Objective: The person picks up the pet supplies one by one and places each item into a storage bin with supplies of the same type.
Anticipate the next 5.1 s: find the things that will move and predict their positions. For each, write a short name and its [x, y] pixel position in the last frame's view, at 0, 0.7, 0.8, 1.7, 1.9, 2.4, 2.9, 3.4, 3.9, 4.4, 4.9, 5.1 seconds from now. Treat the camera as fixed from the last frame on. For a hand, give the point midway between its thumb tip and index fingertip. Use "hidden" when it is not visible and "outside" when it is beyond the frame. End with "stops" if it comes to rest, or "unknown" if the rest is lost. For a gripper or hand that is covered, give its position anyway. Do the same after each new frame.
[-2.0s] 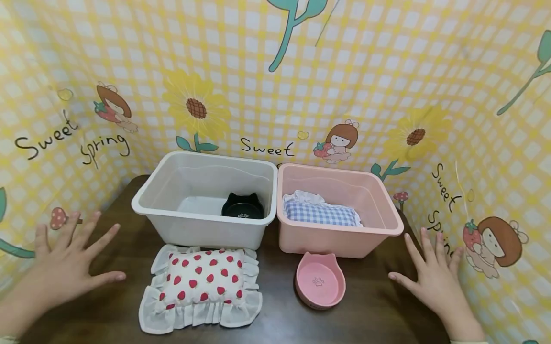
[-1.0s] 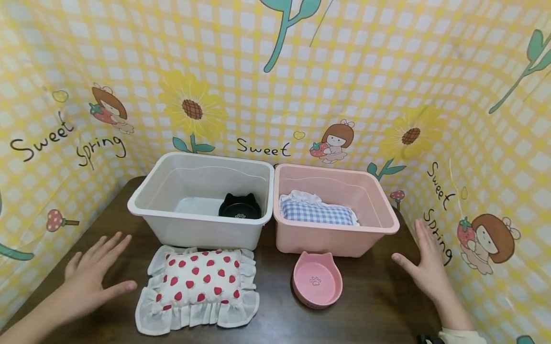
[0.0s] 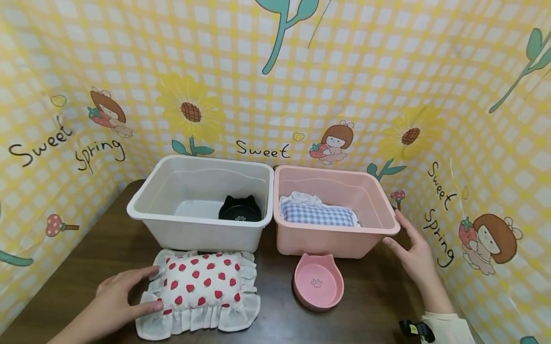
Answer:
white strawberry-print ruffled pillow: [201, 285] [201, 286] [201, 287] [209, 284] [216, 282] [232, 269] [256, 222] [288, 197] [308, 183] [325, 178] [328, 196] [329, 198]
left hand: [154, 284] [164, 289] [164, 289] [166, 283] [170, 278] [180, 258] [204, 213] [240, 181] [268, 162] [294, 154] [302, 176] [302, 178]

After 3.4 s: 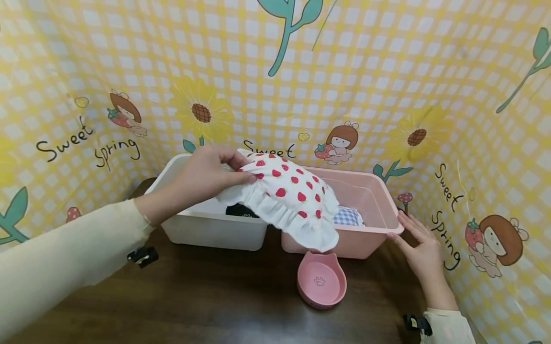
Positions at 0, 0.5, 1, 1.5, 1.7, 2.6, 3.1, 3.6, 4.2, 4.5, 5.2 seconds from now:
white strawberry-print ruffled pillow: [289, 193] [310, 181] [328, 176] [331, 195] [332, 196] [335, 206] [330, 210] [325, 209] stops
left hand: [244, 177] [272, 160] [298, 153] [305, 175] [306, 177] [309, 194] [304, 201] [299, 196] [289, 208] [284, 229] [291, 253]

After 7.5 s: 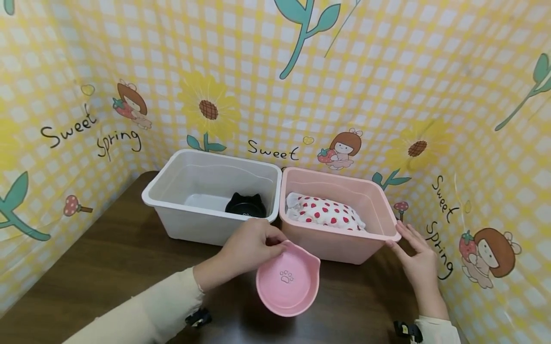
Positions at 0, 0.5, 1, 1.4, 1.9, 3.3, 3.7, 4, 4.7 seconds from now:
pink cat-ear pet bowl: [288, 279] [259, 257] [239, 221] [226, 189] [209, 167] [204, 192] [203, 196] [203, 199] [203, 202]
left hand: [279, 244] [253, 224] [235, 190] [221, 161] [205, 143] [198, 172] [198, 179] [197, 183] [196, 173]

